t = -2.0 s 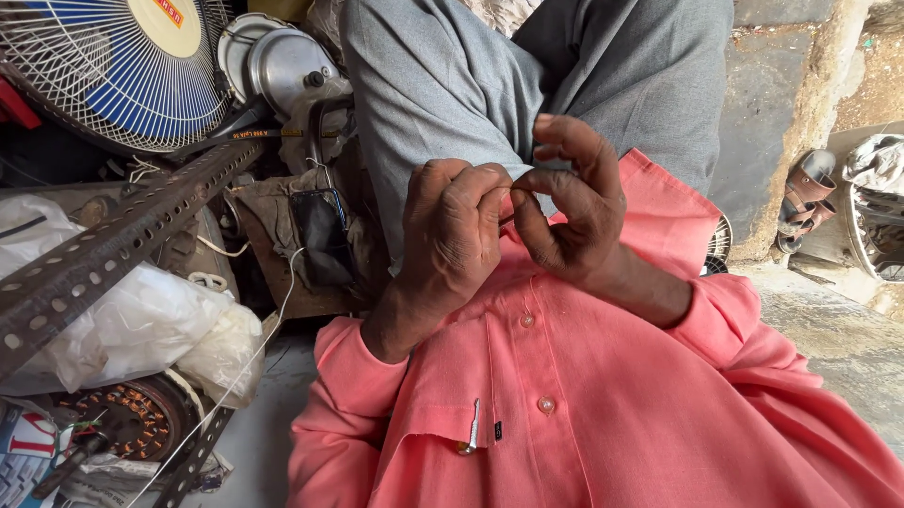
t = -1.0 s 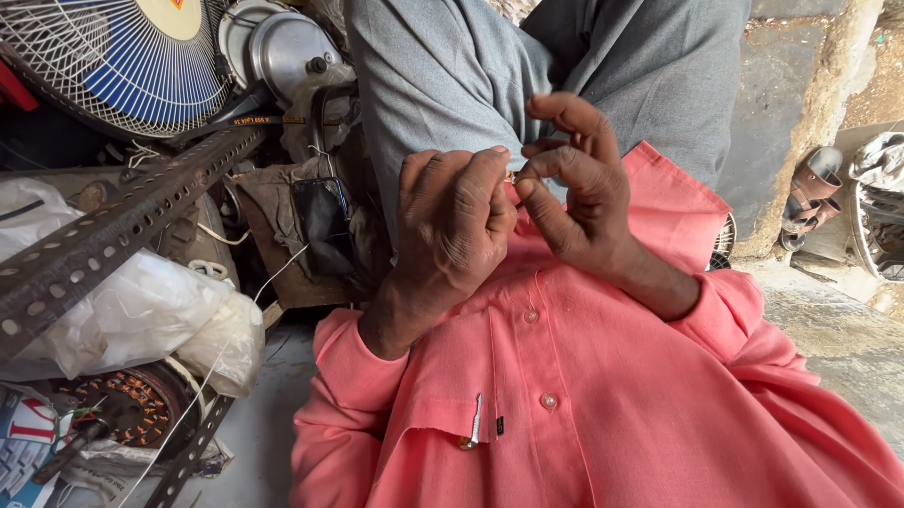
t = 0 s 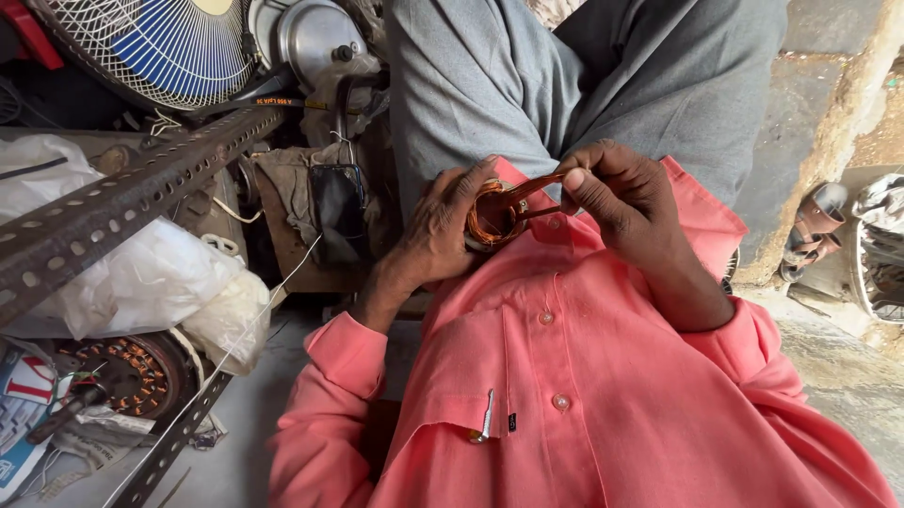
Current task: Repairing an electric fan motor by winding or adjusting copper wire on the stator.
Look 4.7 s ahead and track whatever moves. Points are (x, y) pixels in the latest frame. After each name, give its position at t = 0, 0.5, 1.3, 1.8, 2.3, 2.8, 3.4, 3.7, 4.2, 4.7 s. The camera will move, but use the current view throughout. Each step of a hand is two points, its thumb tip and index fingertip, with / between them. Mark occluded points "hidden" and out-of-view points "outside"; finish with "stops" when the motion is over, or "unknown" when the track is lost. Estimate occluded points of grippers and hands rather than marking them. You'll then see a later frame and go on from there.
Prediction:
fan motor stator with copper windings: (490, 214) (469, 179) (459, 150) (605, 158) (698, 257) (720, 242) (709, 247) (716, 249) (724, 245) (715, 247)
left hand: (492, 250)/(487, 158) (476, 201)/(468, 109) (484, 179)/(418, 105) (569, 187)/(614, 80) (674, 304)/(762, 193) (685, 285)/(777, 176) (694, 260)/(825, 183) (700, 255)/(827, 184) (681, 262)/(819, 182) (685, 252)/(817, 189)
right hand: (573, 177)/(563, 176) (597, 177)/(602, 152) (499, 249)/(467, 222) (648, 264)/(669, 239) (786, 305)/(759, 315) (894, 266)/(834, 218) (700, 284)/(715, 255) (769, 273)/(736, 256) (808, 289)/(793, 257) (847, 265)/(824, 257)

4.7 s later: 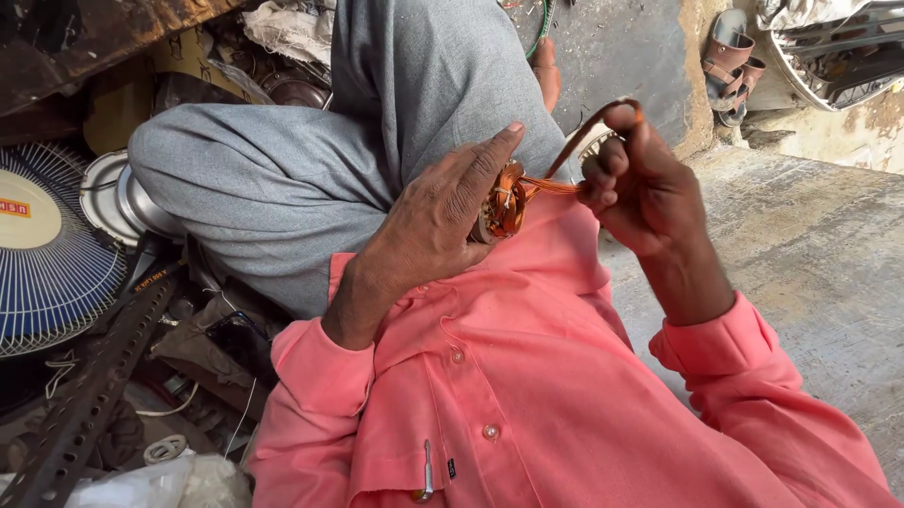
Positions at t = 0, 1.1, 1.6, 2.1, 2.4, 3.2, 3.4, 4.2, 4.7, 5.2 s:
fan motor stator with copper windings: (503, 202) (504, 209) (489, 191) (490, 194) (489, 196) (486, 195) (486, 194) (501, 211) (498, 217) (486, 224)
left hand: (483, 220)/(512, 122) (492, 238)/(514, 151) (426, 222)/(418, 124) (467, 188)/(478, 180) (467, 199)/(476, 187) (463, 196)/(471, 185) (464, 196)/(472, 183) (487, 222)/(497, 205) (483, 217)/(490, 207) (456, 227)/(471, 216)
right hand: (643, 132)/(615, 139) (553, 215)/(540, 204) (532, 219)/(529, 204) (557, 198)/(537, 191) (589, 188)/(562, 189) (602, 195)/(573, 215) (610, 185)/(563, 192) (537, 251)/(548, 238) (584, 206)/(564, 214) (601, 193)/(579, 206)

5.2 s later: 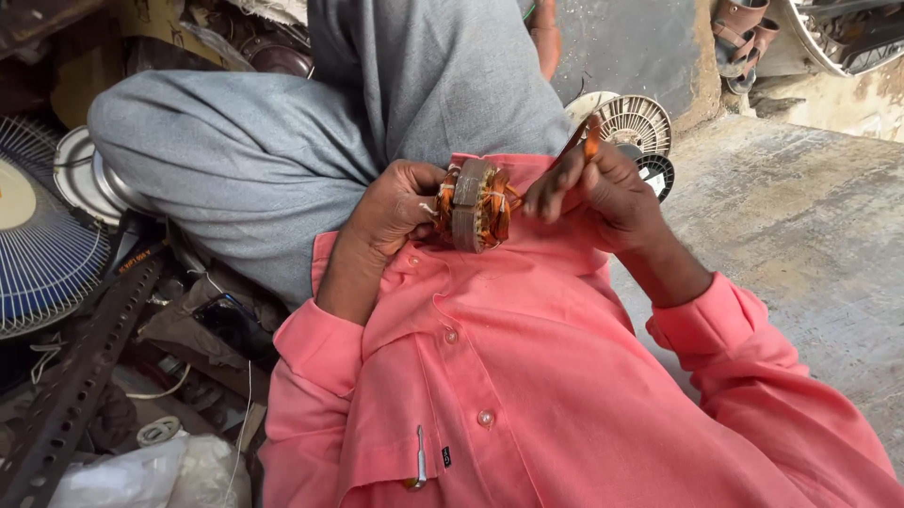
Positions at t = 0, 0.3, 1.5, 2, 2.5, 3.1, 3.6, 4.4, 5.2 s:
fan motor stator with copper windings: (473, 205) (476, 210) (498, 213) (512, 220) (508, 217) (488, 223) (480, 222) (485, 220) (488, 223)
left hand: (443, 208)/(458, 196) (452, 212)/(461, 198) (500, 223)/(489, 210) (507, 232)/(473, 223) (509, 245)/(475, 220) (486, 251)/(486, 217) (463, 227)/(456, 215) (480, 219)/(456, 214) (481, 224)/(460, 220)
right hand: (594, 170)/(571, 184) (578, 180)/(556, 197) (520, 239)/(508, 224) (523, 248)/(517, 231) (519, 243)/(512, 227) (515, 256)/(500, 238) (516, 254)/(502, 238) (515, 256)/(487, 237) (537, 254)/(511, 239)

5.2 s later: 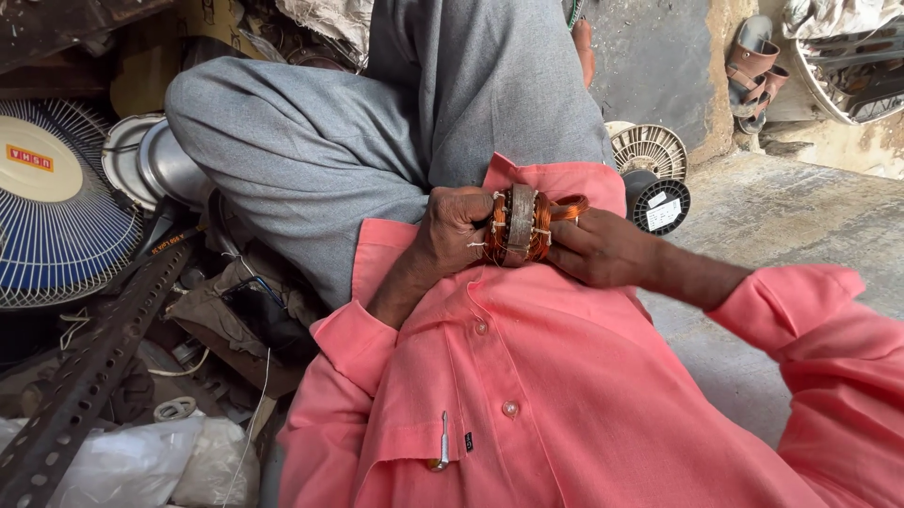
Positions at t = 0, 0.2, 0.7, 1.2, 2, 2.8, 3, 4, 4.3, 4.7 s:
fan motor stator with copper windings: (518, 226) (520, 225) (506, 221) (504, 217) (500, 217) (518, 230) (525, 235) (500, 212) stops
left hand: (513, 225)/(493, 220) (515, 229)/(493, 222) (503, 228)/(494, 218) (490, 217)/(492, 207) (492, 225)/(489, 212) (507, 240)/(501, 232) (516, 240)/(512, 231) (492, 222)/(491, 203) (496, 219)/(493, 205) (495, 222)/(488, 210)
right hand: (562, 259)/(539, 243) (565, 254)/(549, 245) (558, 257)/(558, 234) (545, 247)/(543, 225) (543, 245)/(536, 224) (545, 252)/(522, 233) (550, 253)/(522, 235) (546, 242)/(535, 208) (546, 229)/(545, 211) (545, 229)/(547, 212)

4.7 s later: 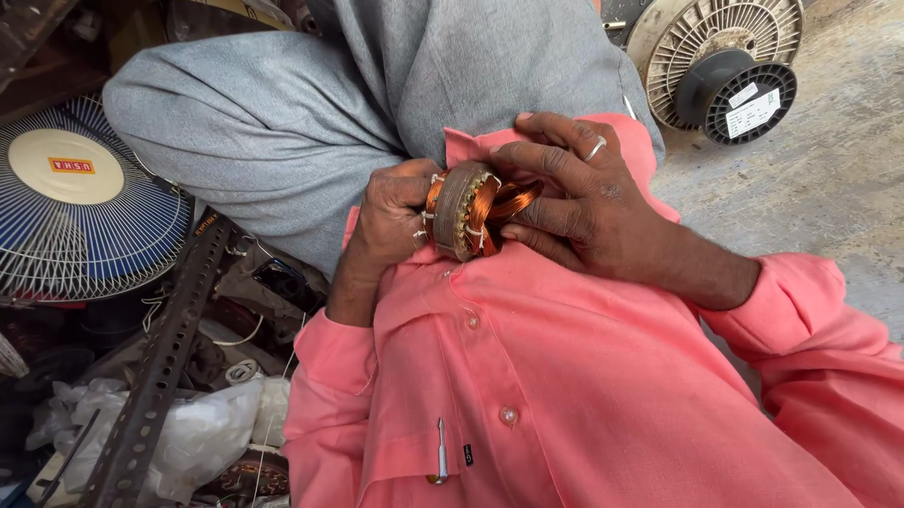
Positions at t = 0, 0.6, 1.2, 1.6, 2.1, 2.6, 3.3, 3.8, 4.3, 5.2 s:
fan motor stator with copper windings: (462, 210) (461, 209) (472, 207) (483, 212) (471, 214) (470, 209) (467, 215) (460, 202) (453, 198) (449, 187)
left hand: (465, 214)/(457, 201) (451, 211)/(457, 197) (461, 219)/(475, 210) (471, 222)/(480, 213) (473, 219)/(477, 203) (466, 213)/(469, 193) (411, 208)/(423, 183) (420, 212)/(407, 153) (410, 199)/(410, 143) (407, 189)/(406, 140)
right hand: (507, 235)/(510, 213) (508, 236)/(504, 213) (507, 241)/(503, 222) (510, 247)/(505, 226) (517, 256)/(507, 233) (521, 249)/(518, 223) (538, 245)/(530, 197) (572, 214)/(565, 190) (605, 189)/(594, 183) (550, 169)/(503, 156)

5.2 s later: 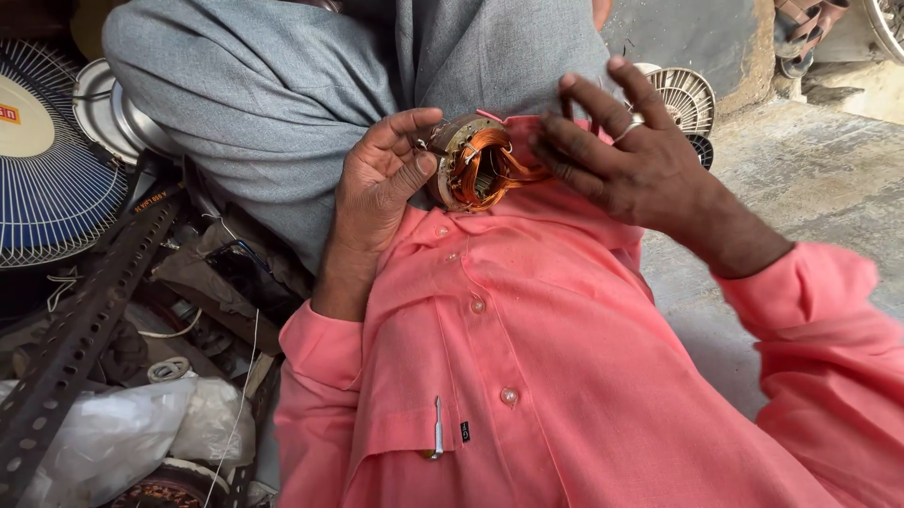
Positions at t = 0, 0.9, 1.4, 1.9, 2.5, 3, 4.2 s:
right hand: (565, 158)/(529, 138) (524, 162)/(523, 102) (493, 180)/(495, 130) (501, 176)/(475, 161) (495, 153)/(511, 133) (505, 155)/(520, 137) (518, 204)/(498, 189)

